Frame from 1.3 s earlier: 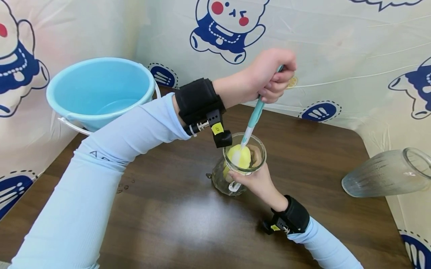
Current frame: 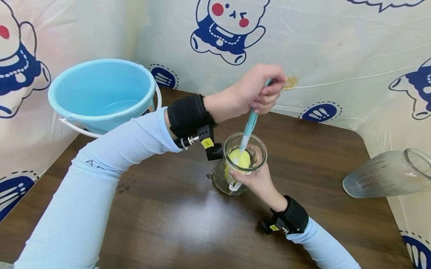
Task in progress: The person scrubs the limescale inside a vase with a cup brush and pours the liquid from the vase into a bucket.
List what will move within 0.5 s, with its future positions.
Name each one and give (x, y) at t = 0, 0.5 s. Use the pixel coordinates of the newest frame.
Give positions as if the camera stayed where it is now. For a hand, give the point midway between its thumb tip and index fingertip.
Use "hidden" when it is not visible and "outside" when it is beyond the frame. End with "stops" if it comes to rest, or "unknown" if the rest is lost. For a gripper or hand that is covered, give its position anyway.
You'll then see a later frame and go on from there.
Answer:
cup brush with teal handle and yellow sponge head: (244, 142) (242, 122)
left hand: (268, 82) (250, 37)

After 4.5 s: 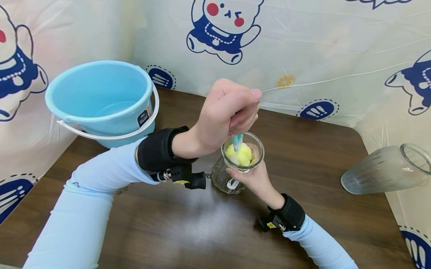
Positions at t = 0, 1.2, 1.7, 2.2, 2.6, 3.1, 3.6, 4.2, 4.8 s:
cup brush with teal handle and yellow sponge head: (237, 144) (244, 160) (245, 152) (247, 162) (283, 128) (270, 135) (271, 138) (243, 161) (253, 140)
left hand: (237, 107) (248, 140) (257, 123) (280, 121) (280, 136) (266, 139) (266, 141) (290, 127) (319, 98)

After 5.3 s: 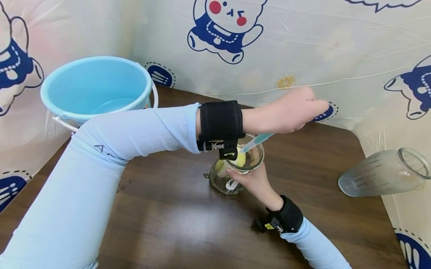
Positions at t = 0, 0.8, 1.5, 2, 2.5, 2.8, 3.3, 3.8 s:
cup brush with teal handle and yellow sponge head: (249, 146) (240, 151) (247, 137) (253, 126) (241, 145) (236, 152) (246, 139) hidden
left hand: (307, 110) (285, 119) unknown

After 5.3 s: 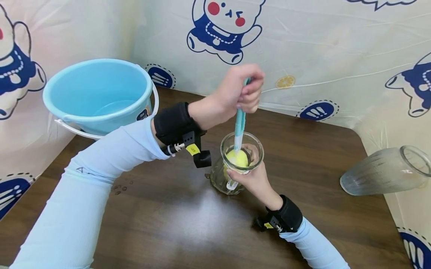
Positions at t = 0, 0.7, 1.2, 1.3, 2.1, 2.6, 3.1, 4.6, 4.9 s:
cup brush with teal handle and yellow sponge head: (238, 143) (234, 128) (232, 146) (232, 150) (231, 142) (231, 137) (234, 145) (250, 164) (248, 166)
left hand: (247, 82) (224, 52) (224, 91) (225, 97) (216, 87) (213, 82) (229, 106) (270, 133) (268, 136)

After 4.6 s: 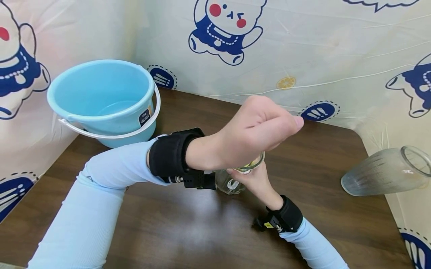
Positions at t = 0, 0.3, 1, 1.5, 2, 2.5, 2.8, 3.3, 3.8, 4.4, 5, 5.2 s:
cup brush with teal handle and yellow sponge head: (251, 164) (249, 166) (238, 161) (245, 157) (244, 152) (238, 153) (233, 153) (238, 155) (252, 145) (254, 138) (240, 153) (241, 153)
left hand: (270, 134) (268, 136) (253, 133) (268, 124) (313, 107) (271, 125) (258, 123) (275, 125) (314, 108) (316, 92) (284, 120) (285, 124)

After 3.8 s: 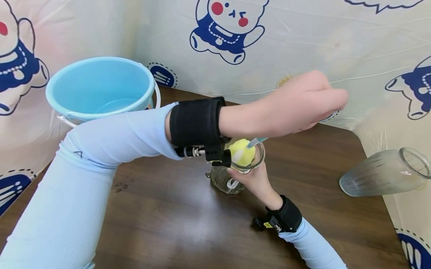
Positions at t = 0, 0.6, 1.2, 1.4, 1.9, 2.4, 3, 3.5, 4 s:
cup brush with teal handle and yellow sponge head: (253, 143) (255, 137) (241, 152) (241, 152) (247, 141) (252, 126) (246, 138) (241, 153) (241, 150)
left hand: (316, 107) (317, 91) (286, 119) (286, 123) (290, 91) (295, 56) (269, 77) (259, 108) (256, 99)

